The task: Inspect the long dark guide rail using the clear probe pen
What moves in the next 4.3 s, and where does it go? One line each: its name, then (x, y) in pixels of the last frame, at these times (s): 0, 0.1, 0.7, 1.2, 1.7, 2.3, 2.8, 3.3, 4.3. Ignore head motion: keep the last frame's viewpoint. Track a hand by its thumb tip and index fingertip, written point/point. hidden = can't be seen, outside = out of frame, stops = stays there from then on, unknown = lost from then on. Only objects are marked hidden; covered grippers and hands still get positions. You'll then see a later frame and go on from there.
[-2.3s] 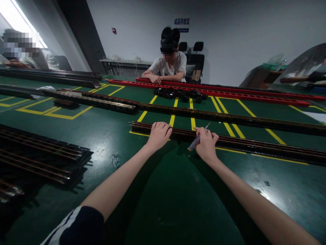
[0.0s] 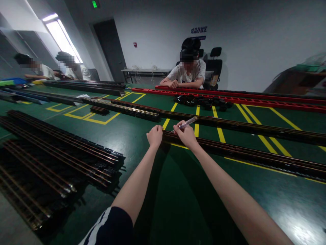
long dark guide rail: (244, 154) (243, 154) (241, 153) (241, 153) (243, 153) (246, 154) (246, 154) (248, 155) (253, 156)
clear probe pen: (186, 123) (186, 125) (185, 129) (186, 129) (188, 129) (191, 127) (190, 128) (192, 129) (197, 129)
left hand: (159, 127)/(164, 130) (159, 127)/(164, 130) (159, 128)/(164, 130) (159, 128)/(164, 130) (158, 129)/(165, 130) (159, 128)/(165, 130) (159, 128)/(165, 130) (158, 128)/(164, 129) (165, 129)/(170, 126)
right hand: (174, 126)/(175, 129) (173, 127)/(176, 131) (172, 131)/(172, 133) (173, 130)/(173, 133) (175, 131)/(175, 134) (178, 129)/(178, 134) (177, 131)/(177, 134) (178, 131)/(178, 134) (183, 132)/(183, 135)

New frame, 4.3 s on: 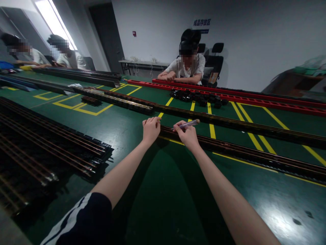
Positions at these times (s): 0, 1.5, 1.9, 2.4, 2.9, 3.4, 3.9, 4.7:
clear probe pen: (188, 124) (192, 123) (192, 123) (192, 123) (195, 124) (197, 126) (200, 126) (203, 126)
left hand: (157, 122)/(162, 120) (165, 126)/(165, 128) (165, 125)/(165, 128) (165, 125)/(165, 129) (170, 127)/(169, 130) stops
right hand: (174, 126)/(174, 129) (177, 125)/(178, 129) (177, 125)/(178, 130) (178, 125)/(178, 129) (181, 125)/(181, 129) (181, 127)/(181, 130) (184, 128)/(184, 131) (187, 128)/(187, 132)

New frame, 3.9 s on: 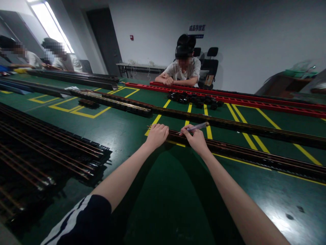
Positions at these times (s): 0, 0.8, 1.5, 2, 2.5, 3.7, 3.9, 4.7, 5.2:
clear probe pen: (197, 127) (200, 127) (202, 127) (202, 126) (202, 127) (200, 127) (200, 127) (203, 126) (206, 126)
left hand: (168, 129)/(168, 131) (168, 129)/(168, 131) (168, 129)/(168, 131) (168, 128)/(168, 130) (168, 128)/(168, 130) (162, 126)/(164, 128) (161, 126)/(163, 128) (172, 131)/(173, 130) (172, 131)/(172, 131)
right hand: (181, 129)/(182, 132) (185, 129)/(185, 133) (186, 129)/(186, 133) (186, 129)/(186, 133) (186, 128)/(186, 133) (185, 128)/(184, 132) (185, 128)/(184, 133) (187, 128)/(187, 133) (190, 127)/(189, 133)

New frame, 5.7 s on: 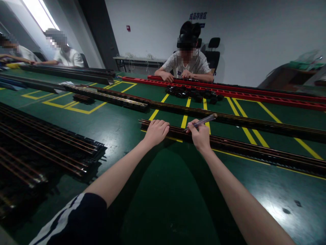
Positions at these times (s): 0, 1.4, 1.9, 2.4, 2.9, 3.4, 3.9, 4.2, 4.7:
left hand: (169, 126)/(169, 126) (169, 126)/(169, 127) (169, 126)/(169, 127) (169, 126)/(169, 126) (169, 126)/(169, 126) (171, 129)/(172, 125) (176, 134)/(174, 127) stops

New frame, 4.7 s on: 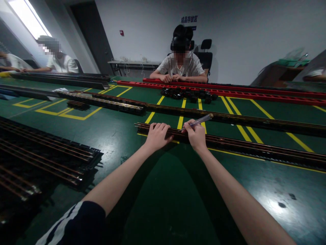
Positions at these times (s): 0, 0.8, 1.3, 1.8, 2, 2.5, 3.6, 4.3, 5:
long dark guide rail: (232, 144) (230, 144) (228, 144) (228, 144) (227, 144) (228, 144) (226, 144) stops
left hand: (172, 135)/(170, 129) (168, 134)/(172, 128) (164, 134)/(173, 129) (164, 134)/(171, 128) (169, 135)/(172, 128) (172, 136)/(171, 129) (170, 135)/(172, 128) (168, 134)/(173, 129) (166, 134)/(173, 129)

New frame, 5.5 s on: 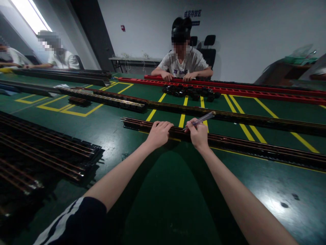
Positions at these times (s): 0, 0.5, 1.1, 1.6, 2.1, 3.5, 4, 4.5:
long dark guide rail: (227, 143) (227, 143) (227, 143) (228, 142) (235, 144) stops
clear probe pen: (203, 119) (203, 119) (203, 119) (203, 119) (202, 121) (211, 122) (210, 121) (208, 123)
left hand: (166, 132)/(174, 127) (167, 131)/(173, 127) (169, 132)/(173, 126) (174, 134)/(174, 127) (174, 135)/(173, 127) (173, 133)/(176, 127) (172, 133)/(176, 128) (170, 132)/(177, 127)
right hand: (187, 121)/(186, 127) (188, 121)/(186, 128) (188, 121)/(187, 128) (186, 121)/(186, 127) (188, 126)/(187, 129) (193, 123)/(193, 130) (194, 123)/(194, 130) (191, 126)/(191, 130)

